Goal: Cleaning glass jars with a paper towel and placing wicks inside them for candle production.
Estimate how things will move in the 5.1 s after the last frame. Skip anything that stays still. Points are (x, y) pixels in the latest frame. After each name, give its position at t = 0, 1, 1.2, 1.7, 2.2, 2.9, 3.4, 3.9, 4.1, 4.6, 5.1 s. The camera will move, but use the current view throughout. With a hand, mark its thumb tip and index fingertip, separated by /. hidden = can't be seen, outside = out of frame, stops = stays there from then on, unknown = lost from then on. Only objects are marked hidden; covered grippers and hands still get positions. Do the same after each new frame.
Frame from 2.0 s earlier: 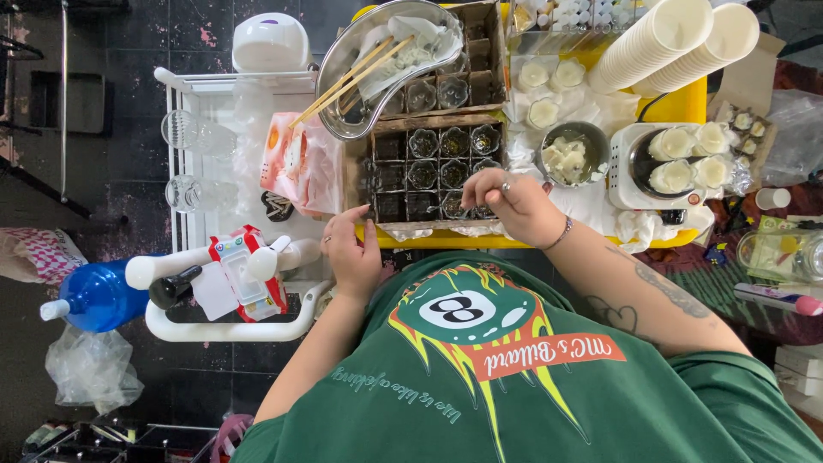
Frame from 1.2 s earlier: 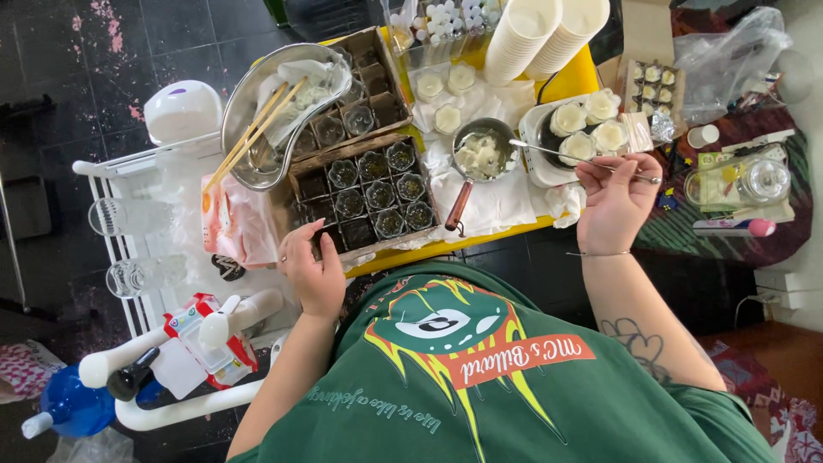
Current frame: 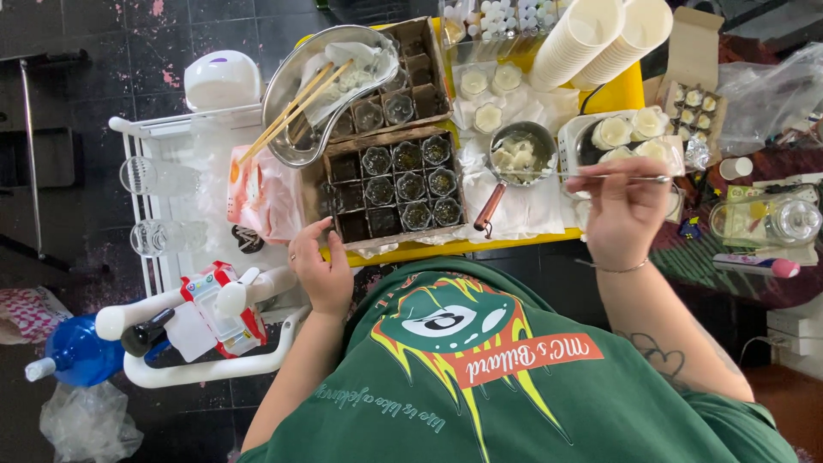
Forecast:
long thin metal spoon: (607, 177) (448, 210) (454, 193) (622, 165) (621, 166) (633, 144) (480, 166) (376, 192) (377, 193) (376, 187) (398, 170)
left hand: (333, 235)/(327, 224) (323, 242)/(318, 231) (325, 240)/(320, 230) (347, 232)/(343, 221) (360, 226)/(358, 214) (350, 232)/(345, 219) (331, 244)/(327, 232) (331, 253)/(327, 238) (327, 251)/(324, 237) stops
right hand: (616, 173)/(619, 167) (440, 207)/(437, 203) (484, 172)/(479, 168) (669, 166)/(676, 163) (644, 165)/(649, 167) (680, 133)/(686, 134) (508, 151)/(525, 143) (374, 193)/(365, 188) (386, 192)/(371, 190) (380, 187)/(374, 181) (390, 164)/(399, 161)

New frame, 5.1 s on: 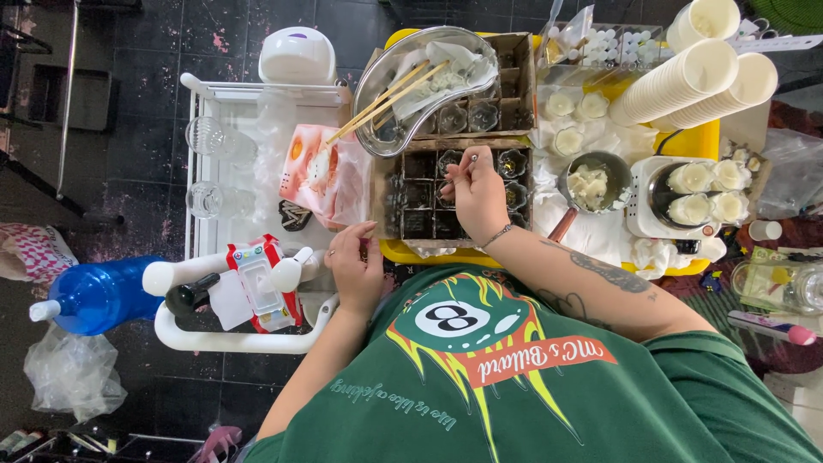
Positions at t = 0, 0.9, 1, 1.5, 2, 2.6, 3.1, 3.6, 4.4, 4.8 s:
long thin metal spoon: (459, 175) (428, 185) (435, 179) (449, 179) (480, 167) (679, 265) (602, 264) (615, 272) (467, 213) (432, 210)
left hand: (374, 241)/(373, 226) (375, 237)/(373, 224) (375, 238)/(374, 224) (377, 237)/(376, 222) (378, 235)/(378, 220) (419, 217)/(421, 206) (477, 217)/(482, 208) (471, 220)/(475, 209) (389, 234)/(386, 221) (395, 235)/(392, 227)
right hand: (453, 168)/(462, 166) (434, 191)/(425, 181) (440, 181)/(432, 172) (445, 178)/(452, 171) (515, 141)/(526, 145) (674, 263)/(694, 257) (605, 286)/(588, 270) (623, 298)/(614, 285) (496, 209)/(493, 203) (442, 210)/(432, 203)

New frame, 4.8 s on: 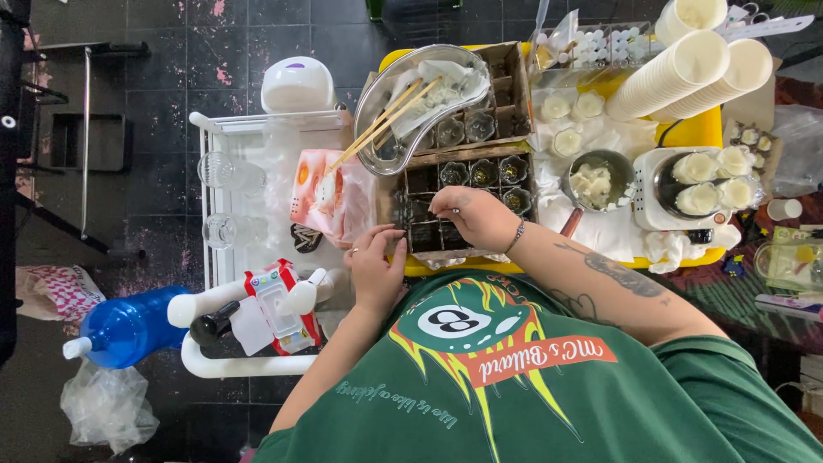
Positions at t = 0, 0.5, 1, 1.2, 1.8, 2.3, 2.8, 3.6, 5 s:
long thin metal spoon: (437, 215) (446, 211) (437, 217) (438, 212) (440, 207) (427, 199) (428, 188) (445, 187) (413, 232)
right hand: (447, 214)/(437, 208) (461, 211)/(453, 207) (453, 218)/(443, 214) (452, 212)/(445, 207) (447, 206)/(446, 203) (434, 200)/(431, 192) (435, 182)/(429, 175) (455, 153)/(457, 157) (424, 250)/(410, 240)

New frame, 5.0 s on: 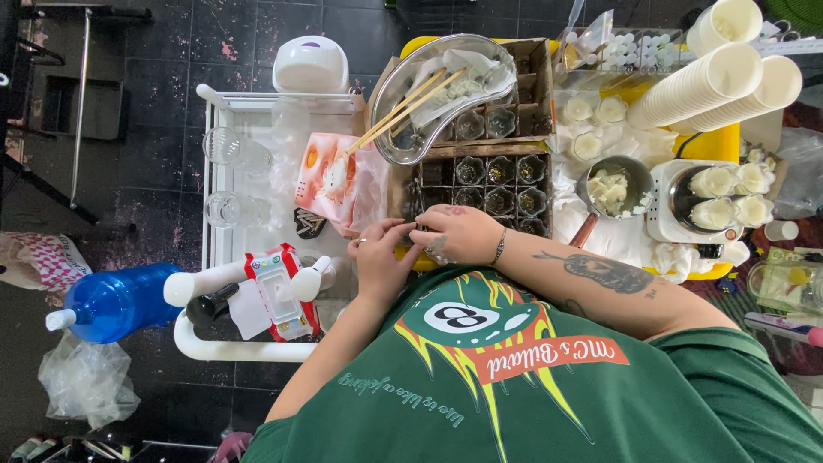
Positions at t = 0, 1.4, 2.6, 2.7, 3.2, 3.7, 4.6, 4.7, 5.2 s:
long thin metal spoon: (422, 229) (423, 231) (447, 204) (454, 198) (444, 211) (603, 192) (623, 268) (625, 271) (672, 281)
left hand: (420, 245)/(412, 227) (418, 245)/(410, 225) (422, 242)/(401, 224) (422, 242)/(401, 224) (422, 240)/(402, 223) (422, 231)/(404, 221) (581, 258)/(560, 252) (579, 250)/(558, 248) (578, 248)/(558, 245)
right hand: (431, 248)/(418, 237) (433, 251)/(421, 245) (461, 205)/(449, 206) (465, 199)/(456, 201) (452, 216)/(440, 213) (655, 191)/(647, 184) (608, 300)/(616, 294) (612, 304)/(619, 299) (666, 308)/(671, 308)

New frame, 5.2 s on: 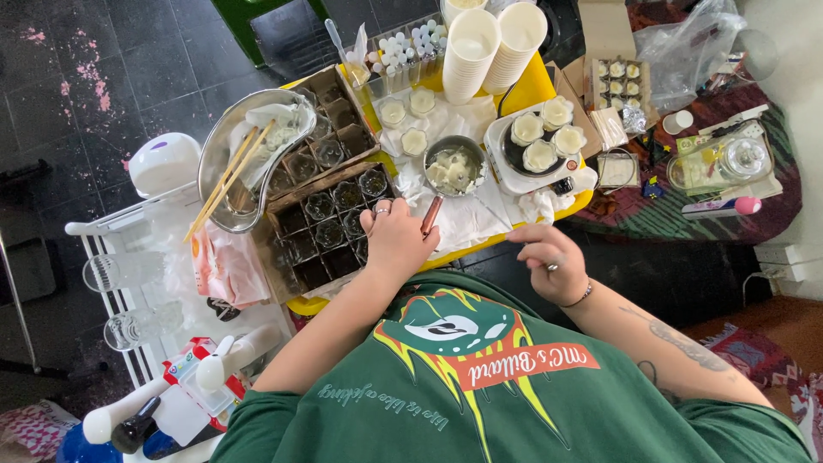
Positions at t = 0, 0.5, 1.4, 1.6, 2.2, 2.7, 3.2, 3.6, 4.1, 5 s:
long thin metal spoon: (511, 230) (531, 193) (342, 214) (283, 213) (260, 219) (280, 197) (311, 189) (319, 180) (298, 196) (303, 214)
left hand: (434, 232)/(419, 236) (435, 232)/(416, 235) (321, 284)/(313, 292) (304, 299)/(295, 303) (293, 301)/(284, 307) stops
right hand: (516, 258)/(520, 256) (582, 196)/(567, 199) (366, 199)/(359, 212) (276, 206)/(277, 211) (257, 223)/(260, 220) (262, 175)/(278, 191) (313, 152)/(312, 171) (338, 143)/(333, 161) (299, 178)/(300, 188) (331, 191)/(326, 202)

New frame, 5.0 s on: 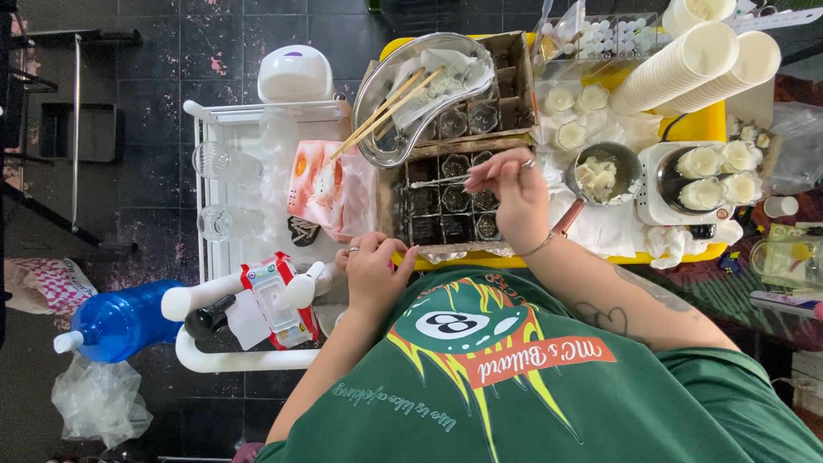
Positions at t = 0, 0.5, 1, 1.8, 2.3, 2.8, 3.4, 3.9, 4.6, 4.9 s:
long thin metal spoon: (469, 175) (399, 243) (395, 244) (405, 245) (433, 199) (591, 165) (614, 259) (610, 260) (601, 256) (623, 269)
left hand: (414, 252)/(402, 255) (405, 268)/(392, 265) (404, 268)/(391, 261) (406, 268)/(393, 264) (407, 264)/(395, 265) (414, 255)/(403, 257) (545, 248)/(531, 239) (562, 250)/(544, 245) stops
right hand: (512, 162)/(497, 171) (408, 263)/(396, 251) (402, 262)/(387, 248) (410, 266)/(406, 257) (444, 203)/(433, 203) (668, 158)/(646, 162) (609, 280)/(615, 281) (604, 297)/(614, 296) (594, 288)/(602, 287) (626, 298)/(630, 300)

